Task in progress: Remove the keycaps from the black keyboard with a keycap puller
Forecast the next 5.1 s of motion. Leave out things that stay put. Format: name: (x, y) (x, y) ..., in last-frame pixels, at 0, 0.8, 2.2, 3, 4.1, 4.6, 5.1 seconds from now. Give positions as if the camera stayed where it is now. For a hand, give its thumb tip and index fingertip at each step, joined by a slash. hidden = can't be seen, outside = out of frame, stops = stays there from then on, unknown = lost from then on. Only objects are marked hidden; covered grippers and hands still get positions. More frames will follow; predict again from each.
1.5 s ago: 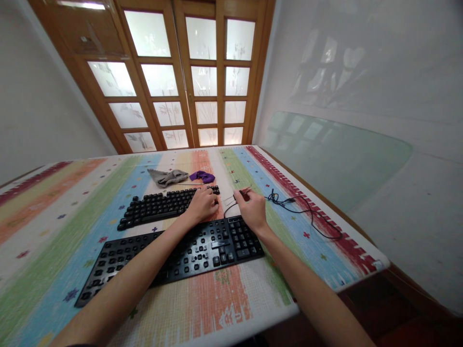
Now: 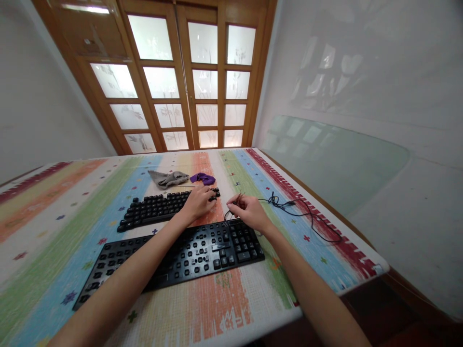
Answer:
wire keycap puller: (236, 201) (232, 212) (226, 213) (226, 208) (227, 211) (229, 206) (236, 200)
black keycap: hidden hidden hidden (219, 219) (215, 217) (215, 219) (221, 210)
left hand: (214, 201)/(214, 200) (218, 228)/(223, 229) (218, 229)/(221, 228) (217, 224)/(218, 205) (216, 223)/(218, 206) (213, 222)/(219, 219) (223, 216)/(223, 218)
right hand: (229, 206)/(227, 208) (222, 225)/(226, 227) (215, 222)/(224, 225) (221, 212)/(221, 212) (218, 216)/(216, 215) (220, 210)/(221, 212) (231, 200)/(230, 202)

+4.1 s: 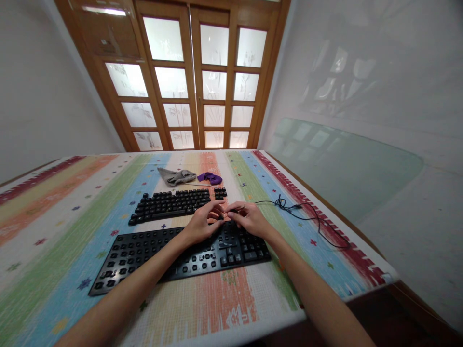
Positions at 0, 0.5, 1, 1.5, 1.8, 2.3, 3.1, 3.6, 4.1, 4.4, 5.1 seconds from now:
wire keycap puller: (235, 210) (237, 206) (244, 200) (249, 199) (250, 199) (250, 198) (245, 206) (235, 221) (233, 232) (233, 228) (230, 216)
black keycap: (224, 215) (222, 217) (228, 209) (228, 201) (226, 199) stops
left hand: (224, 221)/(226, 205) (221, 220)/(226, 217) (230, 215)/(230, 217) (230, 204)/(230, 205) (227, 200)/(228, 202) (226, 198)/(227, 200) (221, 231)/(224, 232) (220, 254)/(230, 245) (222, 254)/(230, 249) (222, 256)/(230, 249) (223, 261)/(230, 247)
right hand: (227, 215)/(225, 214) (229, 209)/(229, 211) (239, 199)/(238, 202) (242, 196)/(240, 199) (243, 196)/(241, 198) (243, 196)/(242, 198) (231, 217)/(235, 218) (227, 244)/(232, 238) (226, 257)/(230, 250) (224, 250)/(229, 246) (221, 228)/(227, 231)

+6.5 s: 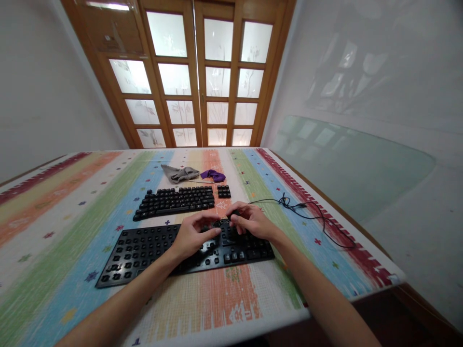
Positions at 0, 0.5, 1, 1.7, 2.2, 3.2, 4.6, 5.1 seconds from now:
wire keycap puller: (237, 212) (238, 208) (258, 192) (261, 190) (260, 191) (238, 227) (237, 234) (238, 216)
black keycap: (219, 222) (219, 220) (227, 205) (226, 200) stops
black keycap: (234, 256) (234, 256) (234, 256) (234, 256) (234, 256) hidden hidden (235, 241)
left hand: (221, 231)/(218, 220) (218, 225)/(219, 220) (223, 208)/(229, 208) (225, 202)/(225, 204) (223, 200)/(225, 202) (224, 242)/(226, 244) stops
right hand: (230, 219)/(227, 216) (230, 213)/(229, 213) (251, 188)/(251, 192) (253, 187)/(253, 190) (253, 187)/(252, 192) (230, 249)/(235, 245) (229, 258)/(234, 253) (227, 230)/(234, 231)

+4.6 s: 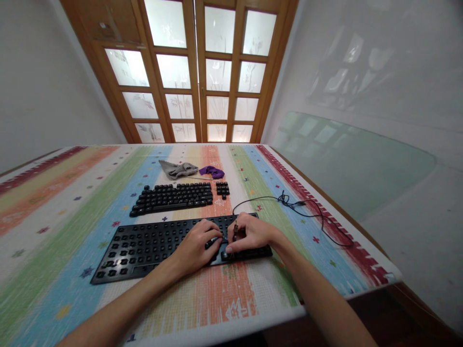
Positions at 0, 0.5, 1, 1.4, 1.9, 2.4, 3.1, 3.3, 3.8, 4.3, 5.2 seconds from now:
wire keycap puller: (235, 231) (237, 213) (236, 213) (237, 209) (259, 191) (260, 190) (239, 212) (234, 222) (226, 240) (227, 217) (234, 211)
black keycap: hidden (233, 238) (223, 224) (220, 221) (225, 206) (225, 202) stops
black keycap: (224, 256) (224, 256) (224, 256) (224, 256) (224, 256) (224, 256) (224, 256) (224, 256) (224, 250) (223, 244) (220, 224)
left hand: (220, 240)/(224, 241) (219, 240)/(224, 240) (223, 238)/(223, 222) (219, 228)/(221, 222) (223, 209)/(226, 211) (225, 203)/(225, 208) (214, 223)/(214, 227) (214, 238)/(216, 240) (215, 244)/(214, 251) (214, 245)/(217, 247) (222, 236)/(221, 223)
right hand: (226, 256)/(231, 250) (224, 227)/(232, 229) (228, 222)/(228, 223) (226, 215)/(229, 215) (249, 188)/(250, 192) (250, 188)/(251, 193) (228, 227)/(232, 227) (224, 243)/(229, 240) (221, 266)/(222, 257) (215, 233)/(223, 234) (225, 220)/(228, 219)

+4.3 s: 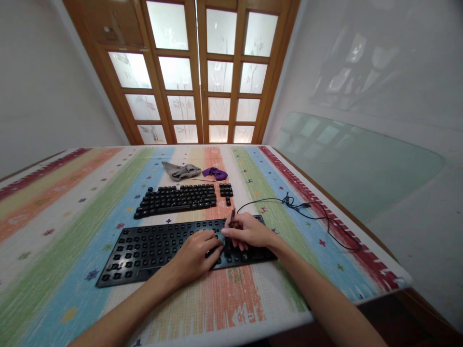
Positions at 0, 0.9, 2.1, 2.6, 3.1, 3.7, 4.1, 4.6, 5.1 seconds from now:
wire keycap puller: (232, 220) (240, 214) (251, 198) (248, 210) (250, 225) (254, 240) (260, 251) (258, 222) (247, 219)
black keycap: (229, 247) (225, 226) (223, 202) stops
black keycap: (245, 257) (245, 257) (245, 257) (245, 257) hidden hidden hidden (245, 239) (229, 229)
left hand: (219, 248)/(222, 250) (227, 239)/(226, 225) (224, 205)/(226, 204) (222, 206)/(224, 204) (234, 243)/(238, 240) (233, 245)/(238, 240) (234, 246)/(240, 239) (232, 246)/(239, 235) (233, 238)/(229, 214)
right hand: (220, 236)/(228, 237) (231, 223)/(234, 221) (239, 201)/(243, 206) (236, 224)/(241, 225) (244, 244)/(248, 243) (245, 260)/(249, 259) (246, 260)/(248, 265) (245, 231)/(252, 233) (239, 227)/(237, 226)

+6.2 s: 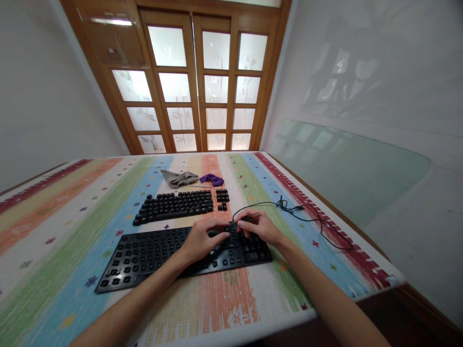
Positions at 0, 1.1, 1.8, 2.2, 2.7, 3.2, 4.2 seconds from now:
wire keycap puller: (248, 219) (261, 203) (261, 202) (261, 207) (260, 210) (254, 214) (250, 214)
black keycap: (231, 227) (232, 209) (230, 206) stops
left hand: (228, 235)/(230, 228) (231, 210)/(234, 210) (228, 207)/(233, 204) (230, 211)/(234, 210) (240, 255)/(239, 227) (241, 274)/(241, 222) (242, 274)/(241, 224)
right hand: (238, 224)/(237, 224) (253, 201)/(253, 203) (253, 202)/(253, 204) (249, 212)/(252, 215) (246, 216)/(251, 218) (243, 220)/(247, 222) (240, 220)/(242, 222)

